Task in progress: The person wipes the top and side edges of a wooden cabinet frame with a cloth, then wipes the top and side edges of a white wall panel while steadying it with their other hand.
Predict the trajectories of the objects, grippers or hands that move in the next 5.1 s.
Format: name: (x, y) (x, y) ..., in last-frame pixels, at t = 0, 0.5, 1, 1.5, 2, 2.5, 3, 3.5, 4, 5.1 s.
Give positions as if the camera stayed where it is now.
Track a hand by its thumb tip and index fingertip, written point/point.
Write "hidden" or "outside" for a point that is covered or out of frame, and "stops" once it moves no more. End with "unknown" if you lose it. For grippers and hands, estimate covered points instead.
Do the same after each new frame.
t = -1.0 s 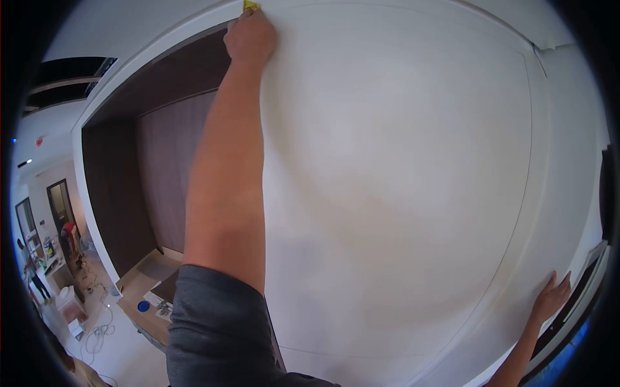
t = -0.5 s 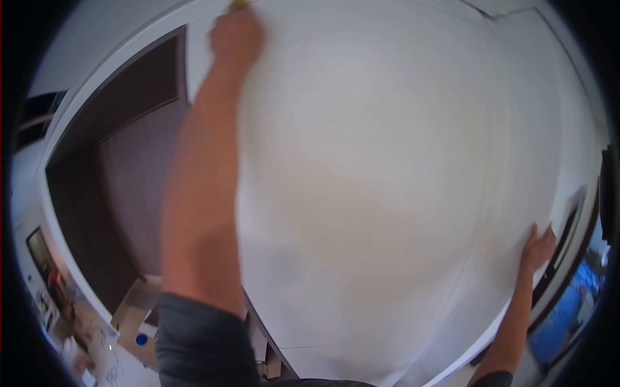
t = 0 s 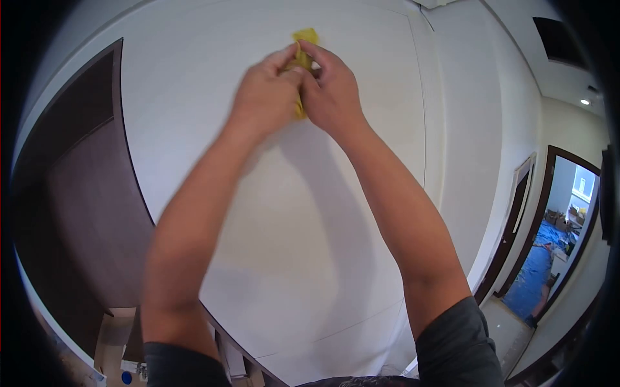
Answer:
yellow cloth: (304, 58) hidden hidden hidden (400, 8) (400, 7) (401, 9) (402, 10) (400, 2) outside
left hand: (295, 71)/(297, 55) (125, 121)/(113, 129) unknown
right hand: (304, 71)/(302, 48) (337, 16)/(341, 3) (377, 9)/(376, 2) (362, 4)/outside (396, 18)/(395, 7) (401, 24)/(399, 9) (395, 19)/(398, 11) (398, 22)/(399, 15) (401, 15)/(401, 1) (367, 12)/outside

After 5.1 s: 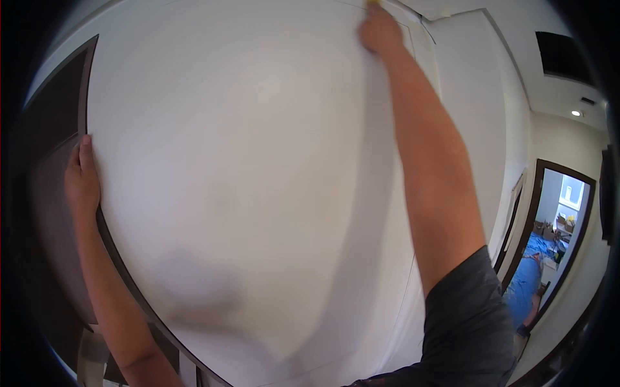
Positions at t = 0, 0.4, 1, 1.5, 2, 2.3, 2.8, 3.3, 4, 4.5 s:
yellow cloth: (373, 4) (402, 15) (403, 46) (421, 121) (429, 194) (412, 262) (253, 298) (133, 104) hidden hidden
small white stick-like piece: hidden hidden hidden hidden hidden hidden hidden (315, 364) (340, 384) (360, 379)
left hand: (86, 136)/(82, 142) (86, 138)/(82, 144) (86, 138)/(81, 142) (88, 135)/(85, 140) (90, 137)/(82, 140) (88, 139)/(79, 139) (254, 306)/(252, 282) (147, 133)/(150, 113) (241, 52)/(242, 40) (268, 27)/(259, 15)
right hand: (368, 20)/(369, 4) (390, 26)/(393, 13) (403, 71)/(405, 51) (411, 153)/(416, 127) (417, 228)/(427, 201) (401, 285)/(410, 263) (266, 324)/(265, 288) (316, 371)/(309, 356) outside/(335, 381) (357, 383)/(354, 376)

